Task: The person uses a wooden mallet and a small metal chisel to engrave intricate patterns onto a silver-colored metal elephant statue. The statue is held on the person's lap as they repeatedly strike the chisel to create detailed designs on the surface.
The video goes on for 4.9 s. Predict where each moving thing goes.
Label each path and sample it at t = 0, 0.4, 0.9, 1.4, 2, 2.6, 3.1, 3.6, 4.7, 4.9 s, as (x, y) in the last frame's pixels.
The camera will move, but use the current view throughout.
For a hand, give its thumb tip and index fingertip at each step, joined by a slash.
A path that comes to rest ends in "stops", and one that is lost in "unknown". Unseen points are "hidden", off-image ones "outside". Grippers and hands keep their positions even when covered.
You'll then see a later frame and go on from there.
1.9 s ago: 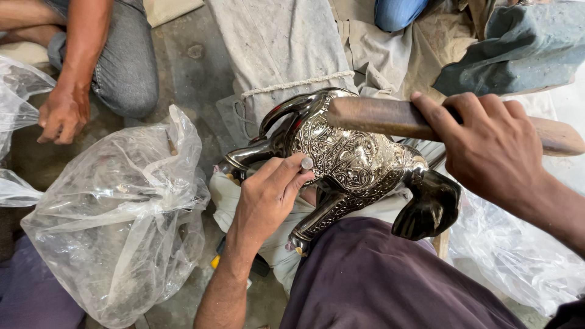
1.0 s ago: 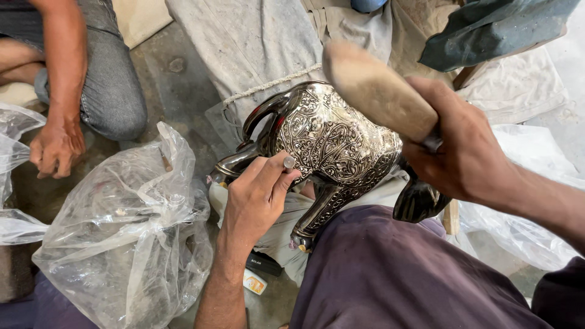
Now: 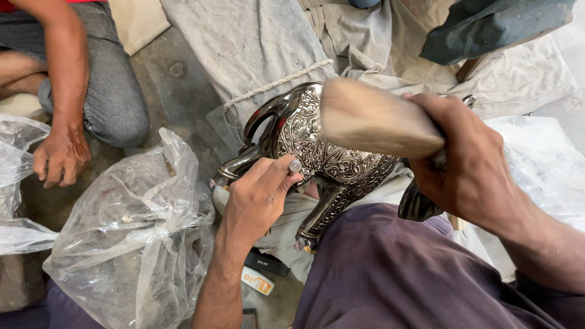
wooden mallet stick: (407, 128) (421, 144) (387, 106) (417, 134) (402, 101) (415, 109) (433, 155) (430, 161) (427, 111) (412, 88)
small metal chisel: (295, 168) (288, 164) (279, 158) (268, 159) (281, 157) (303, 161) (328, 183) (337, 190) (272, 150) (284, 151)
left hand: (298, 174)/(293, 156) (301, 175)/(296, 160) (296, 168)/(281, 147) (286, 162)/(272, 157) (298, 164)/(281, 157) (296, 174)/(296, 153) (305, 196)/(317, 174) (309, 192)/(323, 175) (287, 168)/(272, 143) (291, 170)/(279, 142)
right hand: (406, 149)/(416, 103) (419, 140)/(409, 118) (418, 127)/(388, 77) (430, 152)/(407, 102) (409, 101)/(385, 83) (407, 131)/(410, 89) (410, 148)/(422, 126) (408, 151)/(427, 134) (423, 121)/(407, 86) (428, 91)/(413, 64)

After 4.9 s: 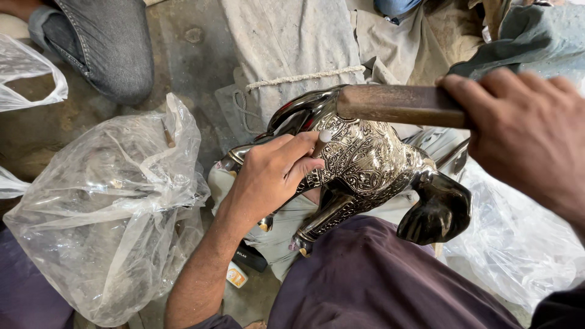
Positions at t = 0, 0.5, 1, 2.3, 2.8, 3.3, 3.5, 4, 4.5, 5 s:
wooden mallet stick: (452, 108) (451, 85) (450, 116) (444, 123) (409, 155) (423, 167) (421, 169) (438, 157) (445, 183) (424, 183)
small metal chisel: (321, 143) (321, 140) (318, 152) (318, 140) (244, 179) (274, 215) (287, 203) (318, 202) hidden hidden
left hand: (324, 165)/(319, 132) (327, 162)/(321, 134) (329, 165)/(317, 145) (324, 160)/(320, 133) (274, 179)/(252, 166) (294, 215)/(282, 206) (306, 203)/(289, 191) (322, 196)/(321, 191) (305, 195)/(311, 184) (304, 192)/(311, 181)
right hand: (467, 114)/(460, 85) (440, 118)/(456, 65) (449, 122)/(439, 91) (461, 141)/(458, 90) (432, 167)/(424, 141) (424, 181)/(429, 150) (423, 185)/(429, 152) (443, 163)/(440, 140) (433, 175)/(443, 159) (439, 183)/(446, 160)

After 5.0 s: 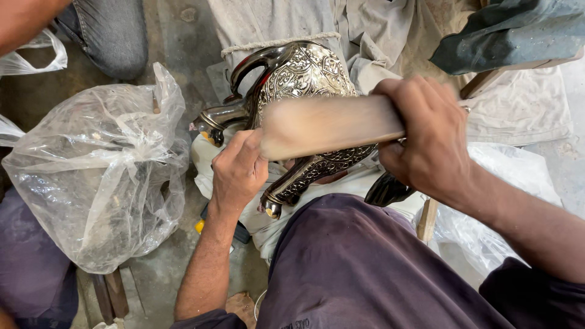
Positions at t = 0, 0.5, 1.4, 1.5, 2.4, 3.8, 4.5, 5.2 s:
wooden mallet stick: (361, 122) (380, 129) (372, 131) (385, 127) (416, 92) (391, 133) (389, 129) (286, 129)
small metal chisel: hidden hidden (273, 142) (272, 140) (265, 127) hidden (227, 143) hidden
left hand: (261, 147)/(261, 129) (260, 151)/(264, 132) (268, 149)/(270, 130) (274, 149)/(273, 139) (275, 134)/(265, 116) (277, 145)/(284, 128) (243, 144)/(231, 134) (267, 170)/(254, 160)
right hand: (378, 122)/(378, 92) (383, 123)/(384, 101) (390, 128)/(381, 105) (392, 121)/(383, 98) (410, 101)/(401, 75) (395, 125)/(392, 98) (386, 149)/(396, 114) (318, 116)/(286, 62)

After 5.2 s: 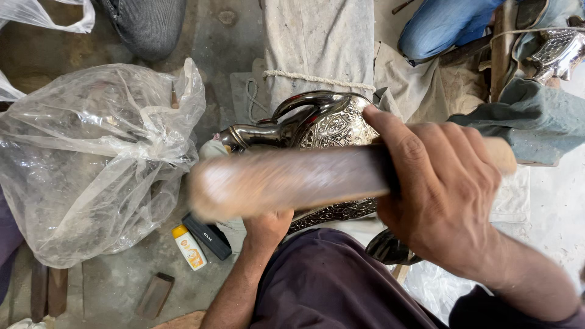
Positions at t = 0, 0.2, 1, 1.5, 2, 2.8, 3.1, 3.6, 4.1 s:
wooden mallet stick: (352, 174) (369, 164) (353, 172) (406, 104) (368, 45) (383, 77) (403, 88) (404, 82) (413, 89)
left hand: (289, 190)/(279, 177) (284, 194)/(282, 200) (296, 182)/(282, 168) (313, 131)/(306, 113) (312, 130)/(305, 116) (311, 129)/(303, 117) (315, 129)/(307, 119) (316, 132)/(308, 120) (314, 135)/(301, 128)
right hand: (382, 168)/(380, 116) (338, 152)/(340, 137) (364, 160)/(367, 141) (431, 131)/(431, 77) (411, 81)/(395, 41) (404, 86)/(384, 57) (404, 87)/(390, 62) (413, 91)/(395, 60) (413, 87)/(391, 66)

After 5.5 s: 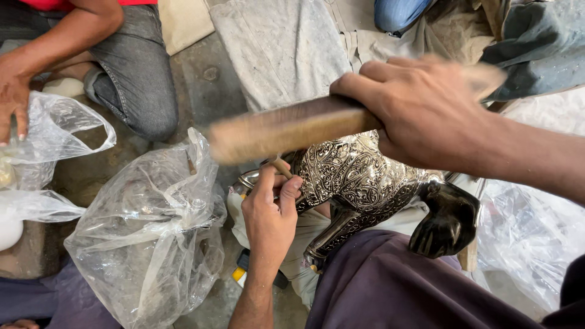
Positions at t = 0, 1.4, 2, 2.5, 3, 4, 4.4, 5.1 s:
wooden mallet stick: (356, 113) (353, 116) (373, 98) (381, 119) (403, 134) (424, 153) (417, 162) (400, 169)
small metal chisel: (284, 171) (289, 175) (288, 180) (291, 184) hidden hidden hidden hidden
left hand: (298, 176)/(288, 172) (302, 185)/(289, 172) (302, 188)/(288, 175) (302, 189)/(291, 180) (302, 194)/(294, 184) (304, 204)/(295, 191) (300, 206)/(294, 196) (303, 211)/(296, 204)
right hand: (372, 100)/(346, 89) (396, 121)/(364, 98) (412, 116)/(385, 92) (426, 121)/(400, 100) (432, 129)/(406, 105) (427, 146)/(407, 132) (416, 155)/(395, 137) (392, 169)/(383, 140)

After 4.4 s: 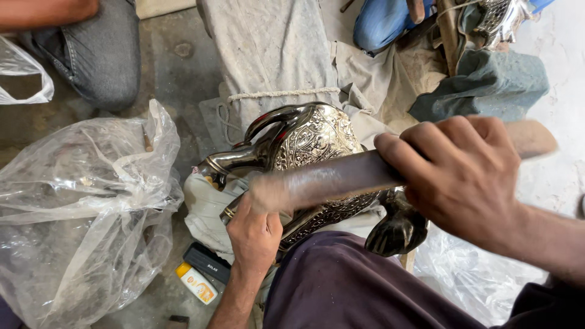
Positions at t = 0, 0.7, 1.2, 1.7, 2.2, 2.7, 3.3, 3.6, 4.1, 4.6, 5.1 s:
wooden mallet stick: (402, 166) (385, 171) (388, 157) (389, 143) (388, 155) (393, 157) (397, 150) (397, 150) (399, 145) (295, 28) (286, 36)
small metal chisel: hidden hidden (255, 183) (241, 195) (228, 206) (215, 218) (230, 136) (252, 109) (248, 122) stops
left hand: (273, 199)/(270, 188) (276, 205)/(271, 197) (270, 189)/(257, 175) (279, 190)/(271, 182) (273, 197)/(267, 194) (233, 214)/(221, 210) (246, 139)/(236, 130) (264, 120)/(262, 106) (261, 128)/(254, 127) (265, 126)/(255, 125) (265, 121)/(259, 124)
right hand: (400, 160)/(387, 140) (375, 170)/(376, 141) (418, 156)/(402, 122) (385, 141)/(377, 122) (384, 145)/(382, 127) (387, 174)/(397, 150) (386, 174)/(398, 150) (388, 175)/(399, 152) (388, 171)/(400, 149) (326, 36)/outside (292, 31)/(273, 23)

